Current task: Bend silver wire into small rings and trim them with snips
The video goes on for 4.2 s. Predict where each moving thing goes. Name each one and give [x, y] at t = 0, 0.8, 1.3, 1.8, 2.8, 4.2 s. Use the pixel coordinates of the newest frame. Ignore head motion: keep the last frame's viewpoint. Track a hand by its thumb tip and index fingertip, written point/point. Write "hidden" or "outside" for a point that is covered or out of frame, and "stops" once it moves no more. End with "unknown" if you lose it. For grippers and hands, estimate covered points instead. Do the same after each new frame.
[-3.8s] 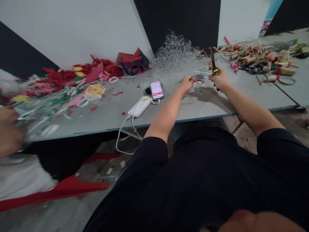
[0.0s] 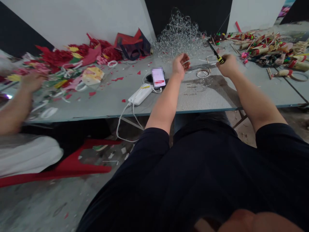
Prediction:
black and yellow snips: [220, 58] [210, 69] [210, 68] [216, 55] [230, 43] [216, 58]
thin silver wire strand: [202, 65] [198, 67] [198, 66] [204, 63] [211, 64] [206, 64]
left hand: [182, 47]/[188, 55] [195, 45]/[197, 61] [199, 48]/[196, 61] [194, 43]/[197, 59] [207, 64]/[207, 68] unknown
right hand: [218, 65]/[218, 66] [208, 74]/[212, 72] [207, 71]/[214, 69] [200, 64]/[210, 62] [201, 51]/[209, 49] [211, 69]/[213, 63]

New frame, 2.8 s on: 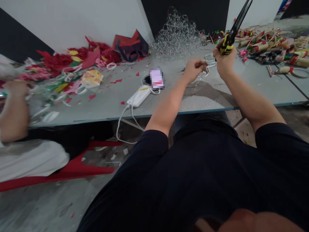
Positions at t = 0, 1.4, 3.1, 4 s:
black and yellow snips: [228, 41] [215, 56] [215, 52] [214, 56]
right hand: [199, 50]/[207, 48] [210, 68]/[212, 62] [203, 66]/[210, 59] [213, 68]/[214, 60]

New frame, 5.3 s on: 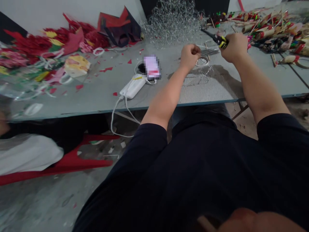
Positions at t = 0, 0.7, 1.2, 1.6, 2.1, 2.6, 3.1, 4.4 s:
black and yellow snips: [221, 41] [219, 49] [219, 49] [219, 51] [215, 51] [214, 52] [213, 55] [213, 54]
thin silver wire strand: [209, 51] [205, 54] [206, 55] [205, 54] [198, 45] [197, 42] stops
left hand: [200, 55]/[199, 56] [198, 60]/[196, 58] [198, 65]/[198, 63] [200, 59]/[195, 59] [201, 38]/[197, 48] [215, 39]/[201, 49] [205, 39]/[197, 47] [200, 38]/[193, 45]
right hand: [222, 50]/[224, 47] [218, 57]/[221, 53] [217, 58]/[221, 53] [217, 58]/[219, 55] [215, 58]/[216, 55] [214, 58]/[214, 58] [210, 62]/[213, 63] [210, 66]/[217, 67]

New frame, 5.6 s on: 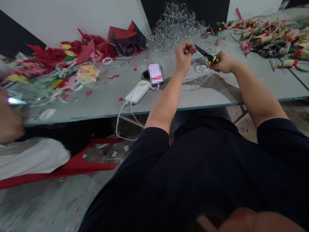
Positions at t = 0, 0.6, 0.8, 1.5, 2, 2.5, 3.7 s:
thin silver wire strand: [195, 46] [194, 46] [194, 45] [195, 47] [196, 42] [196, 50] [197, 52]
left hand: [199, 45]/[193, 52] [199, 42]/[193, 51] [199, 38]/[190, 48] [200, 35]/[196, 51] [209, 27]/[197, 52] [197, 44]/[193, 49] [199, 45]/[193, 53]
right hand: [204, 69]/[214, 69] [208, 67]/[215, 68] [208, 67]/[216, 67] [215, 61]/[215, 60] [216, 60]/[215, 57] [212, 63]/[213, 62] unknown

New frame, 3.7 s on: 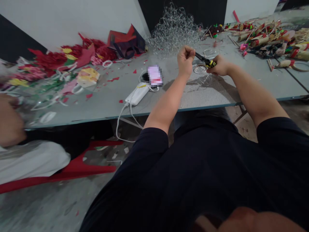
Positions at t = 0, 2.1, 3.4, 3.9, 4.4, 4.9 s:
black and yellow snips: hidden [217, 50] hidden [221, 42] [218, 45] [218, 47]
thin silver wire strand: [196, 54] [202, 56] stops
left hand: [198, 47]/[192, 55] [199, 45]/[192, 53] [197, 50]/[195, 57] [200, 47]/[198, 58] [197, 46]/[195, 55] [197, 44]/[196, 56]

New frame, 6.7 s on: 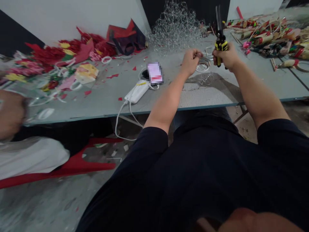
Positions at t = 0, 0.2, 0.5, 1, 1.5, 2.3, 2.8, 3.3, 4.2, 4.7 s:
black and yellow snips: [221, 42] [215, 53] [214, 54] [215, 55] [213, 55] [215, 61] [214, 66] [217, 60] [232, 63] [232, 63]
thin silver wire strand: [207, 57] [204, 54] [202, 53] [201, 52] [195, 45] [197, 48] [194, 51] [192, 38] [209, 57] [209, 58]
right hand: [205, 55]/[214, 55] [210, 64]/[215, 63] [207, 65]/[213, 66] [212, 65]/[216, 66] [210, 62]/[212, 62] [204, 76]/[218, 74] [207, 84]/[217, 80] [210, 70]/[217, 72] [213, 53]/[215, 54] [218, 54]/[218, 54]

